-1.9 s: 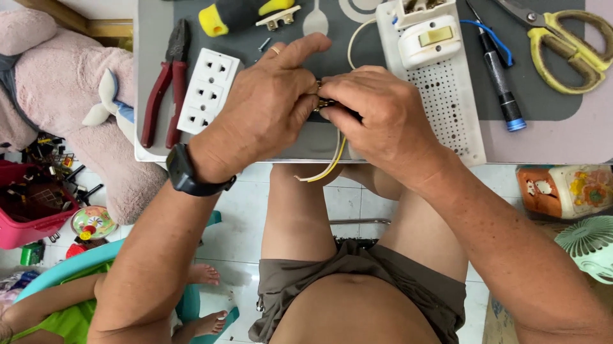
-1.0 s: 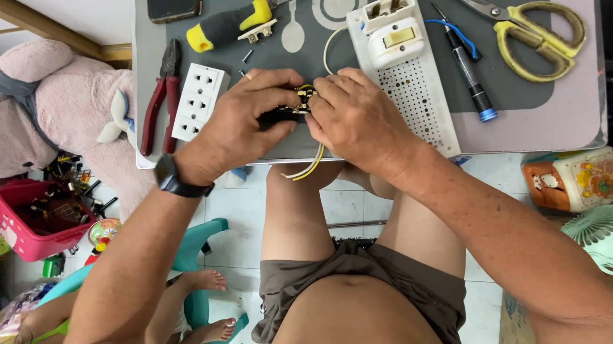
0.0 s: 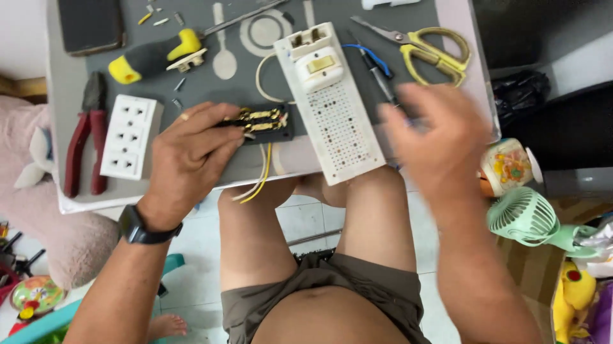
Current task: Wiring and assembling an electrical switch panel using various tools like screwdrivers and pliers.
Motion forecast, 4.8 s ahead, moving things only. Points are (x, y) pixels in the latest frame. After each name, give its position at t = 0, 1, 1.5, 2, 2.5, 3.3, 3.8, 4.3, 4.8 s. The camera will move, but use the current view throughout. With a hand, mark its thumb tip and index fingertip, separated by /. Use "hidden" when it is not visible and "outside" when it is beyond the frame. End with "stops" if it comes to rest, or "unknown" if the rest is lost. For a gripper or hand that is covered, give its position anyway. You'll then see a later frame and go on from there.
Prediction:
black socket base with brass contacts and wires: (254, 124) (252, 127) (247, 127) (246, 127) (221, 140) (220, 141) (224, 143) (218, 144) (237, 138)
slim black screwdriver with blue cap: (381, 84) (272, 122) (254, 123) (223, 127) hidden hidden hidden hidden (238, 99)
left hand: (239, 135)/(240, 133) (245, 137)/(240, 126) (241, 139)/(234, 126) (240, 137)/(237, 131) (230, 141)/(236, 131) (234, 142)/(236, 131) (236, 144)/(238, 139) (233, 143)/(237, 136) (234, 144)/(221, 147)
right hand: (383, 107)/(392, 90) (273, 122)/(264, 111) (257, 118)/(246, 113) (224, 117)/(183, 114) (215, 112)/(162, 124) (194, 96)/(190, 110) (206, 108)/(202, 119) (200, 109)/(194, 117) (220, 118)/(212, 105)

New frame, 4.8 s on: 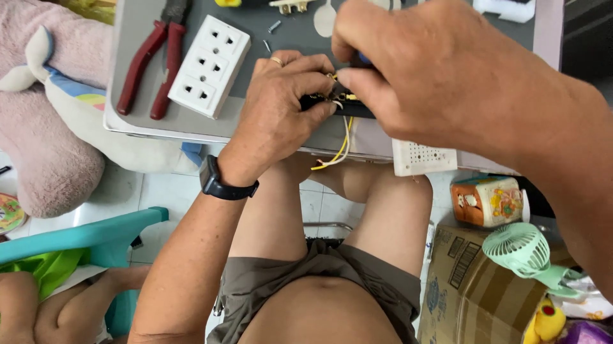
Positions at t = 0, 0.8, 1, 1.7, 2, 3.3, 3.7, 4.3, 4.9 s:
black socket base with brass contacts and wires: (339, 101) (348, 90) (342, 92) (420, 107) (451, 142) (437, 276) (410, 243) (417, 299) (417, 247)
slim black screwdriver with blue cap: (358, 61) (489, 90) (487, 91) (458, 93) stops
left hand: (329, 108)/(321, 106) (338, 112)/(345, 62) (330, 115)/(342, 55) (404, 143)/(404, 46) (435, 179)/(421, 118) (419, 257)/(432, 234) (422, 199)/(415, 205) (436, 226)/(442, 199) (433, 153)/(436, 144)
right hand: (354, 74)/(354, 58) (513, 112)/(514, 100) (506, 111)/(517, 91) (497, 229)/(522, 176) (416, 220)/(405, 184) (482, 211)/(466, 245) (477, 237)/(443, 213) outside (444, 192)/(425, 194)

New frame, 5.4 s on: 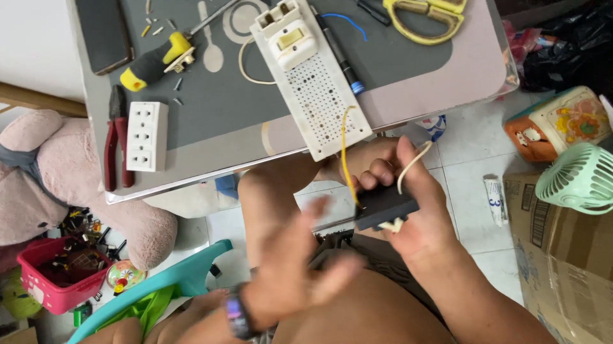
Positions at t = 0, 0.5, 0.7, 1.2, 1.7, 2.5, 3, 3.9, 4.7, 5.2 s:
black socket base with brass contacts and wires: (385, 206) (356, 159) (368, 108) (334, 71) (345, 75) (376, 95) (379, 97) (351, 105) (326, 89) (282, 115)
white perforated switch panel: (309, 78) (309, 78) (309, 78) (309, 78) (309, 78) (309, 78) (309, 78) (299, 78) (306, 68) (281, 55)
left hand: (345, 249)/(307, 203) (358, 189)/(341, 201) (301, 142)/(299, 109) (273, 126)/(308, 120) (278, 96)/(280, 107) (293, 104)/(287, 118) (295, 97)/(292, 104) (291, 130)/(266, 95) (290, 133)/(290, 101) (290, 166)/(274, 115)
right hand: (403, 140)/(389, 164) (348, 206)/(374, 131) (356, 167)/(371, 93) (342, 122)/(347, 41) (344, 118)/(354, 40) (382, 131)/(376, 69) (386, 138)/(390, 71) (359, 134)/(353, 91) (327, 140)/(351, 63) (277, 151)/(301, 110)

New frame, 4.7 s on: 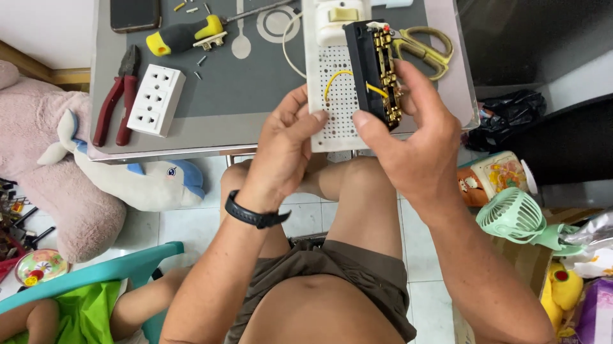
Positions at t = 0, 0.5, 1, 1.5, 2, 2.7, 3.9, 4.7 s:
black socket base with brass contacts and wires: (374, 75) (330, 89) (271, 108) (271, 111) (261, 104) (261, 104) (246, 95) (246, 94)
white perforated switch panel: (336, 69) (322, 51) (272, 52) (302, 89) (290, 86) stops
left hand: (323, 112)/(325, 88) (317, 139)/(313, 94) (249, 95)/(271, 89) (276, 86)/(273, 91) (308, 157)/(298, 135) (286, 148)/(287, 162) (245, 112)/(232, 87) (241, 109)/(234, 89)
right hand: (363, 116)/(394, 61) (319, 118)/(359, 82) (314, 162)/(335, 122) (319, 129)/(313, 125) (317, 119)/(313, 125) (311, 119)/(308, 125) (277, 92)/(278, 100) (280, 95)/(285, 108)

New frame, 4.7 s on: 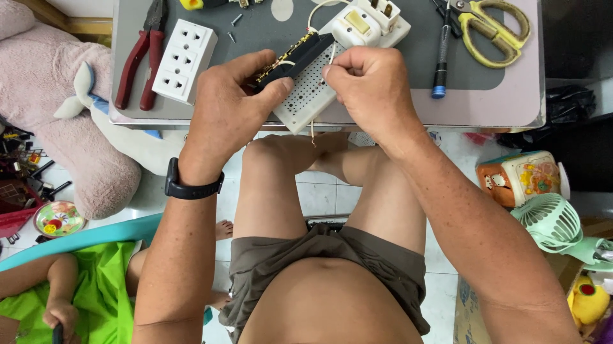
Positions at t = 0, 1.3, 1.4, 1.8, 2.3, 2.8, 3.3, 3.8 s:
black socket base with brass contacts and wires: (292, 65) (296, 70) (297, 71) (297, 73) (298, 75) (296, 73) (315, 64) (317, 65)
white perforated switch panel: (331, 63) (331, 63) (331, 63) (331, 63) (331, 63) (331, 63) (343, 57) (338, 61)
left hand: (284, 82)/(277, 57) (292, 93)/(282, 54) (293, 91)/(282, 52) (293, 91)/(281, 51) (292, 95)/(292, 59) (293, 91)/(289, 54) (303, 94)/(330, 72) (317, 119)/(329, 80)
right hand: (328, 69)/(332, 85) (325, 83)/(329, 99) (322, 84)/(327, 98) (321, 79)/(329, 112) (324, 80)/(342, 119) (320, 82)/(341, 104) (316, 90)/(330, 102) (323, 181)/(320, 186)

